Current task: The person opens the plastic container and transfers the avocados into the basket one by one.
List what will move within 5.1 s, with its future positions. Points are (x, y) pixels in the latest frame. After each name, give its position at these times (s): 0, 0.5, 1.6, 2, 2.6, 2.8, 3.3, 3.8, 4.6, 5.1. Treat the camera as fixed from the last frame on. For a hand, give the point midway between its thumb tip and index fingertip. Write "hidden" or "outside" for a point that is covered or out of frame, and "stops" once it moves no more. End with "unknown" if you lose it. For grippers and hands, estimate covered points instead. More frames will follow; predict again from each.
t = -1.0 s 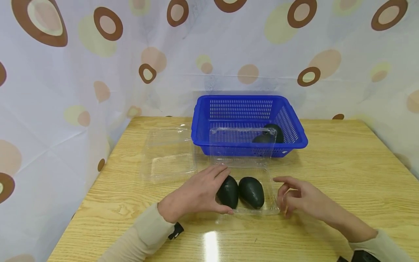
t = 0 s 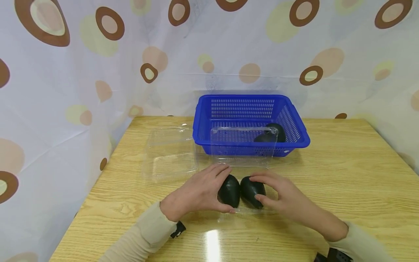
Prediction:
dark green avocado: (253, 191) (251, 189) (252, 189) (262, 184) (283, 176) (289, 172) (304, 150) (300, 130) (274, 122) (265, 122)
right hand: (255, 185) (249, 185) (250, 185) (257, 182) (277, 173) (283, 169) (297, 148) (295, 128) (273, 119) (263, 120)

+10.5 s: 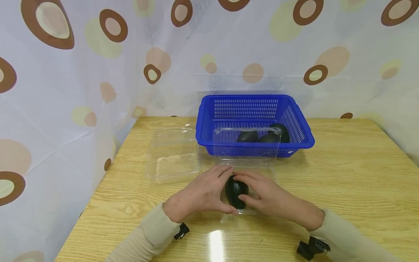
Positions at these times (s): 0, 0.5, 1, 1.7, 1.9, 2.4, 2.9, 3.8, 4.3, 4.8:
dark green avocado: (236, 192) (241, 192) (242, 190) (240, 190) (240, 190) (247, 189) (254, 185) (277, 176) (296, 164) (303, 151)
right hand: (240, 183) (241, 184) (240, 185) (237, 185) (237, 184) (244, 184) (251, 179) (270, 171) (289, 159) (296, 146)

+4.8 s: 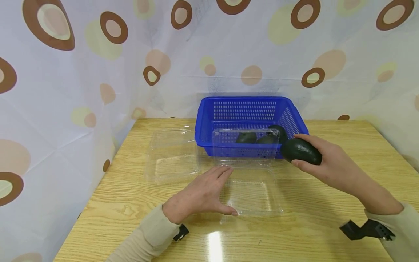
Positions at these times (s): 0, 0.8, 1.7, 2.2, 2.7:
dark green avocado: (301, 152) (298, 137) (280, 126) (272, 124) (268, 123)
right hand: (295, 148) (293, 132) (277, 124) (271, 123) (268, 123)

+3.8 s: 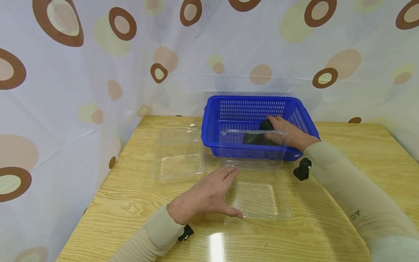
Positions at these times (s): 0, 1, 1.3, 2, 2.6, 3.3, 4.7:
right hand: (269, 126) (274, 127) (279, 127) (295, 134) (299, 149) (291, 169) (264, 192)

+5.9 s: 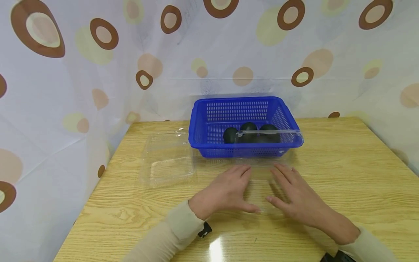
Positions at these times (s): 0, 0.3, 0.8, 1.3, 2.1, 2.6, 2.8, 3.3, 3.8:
clear plastic clamshell container: (266, 175) (276, 175) (292, 175) (306, 176) (325, 175) (334, 173) (337, 172) (325, 164) (325, 164)
left hand: (258, 186) (267, 187) (281, 188) (294, 189) (308, 194) (318, 187) (322, 186) (304, 178) (285, 180)
right hand: (272, 180) (279, 179) (292, 179) (304, 178) (322, 179) (333, 177) (338, 177) (337, 170) (330, 158)

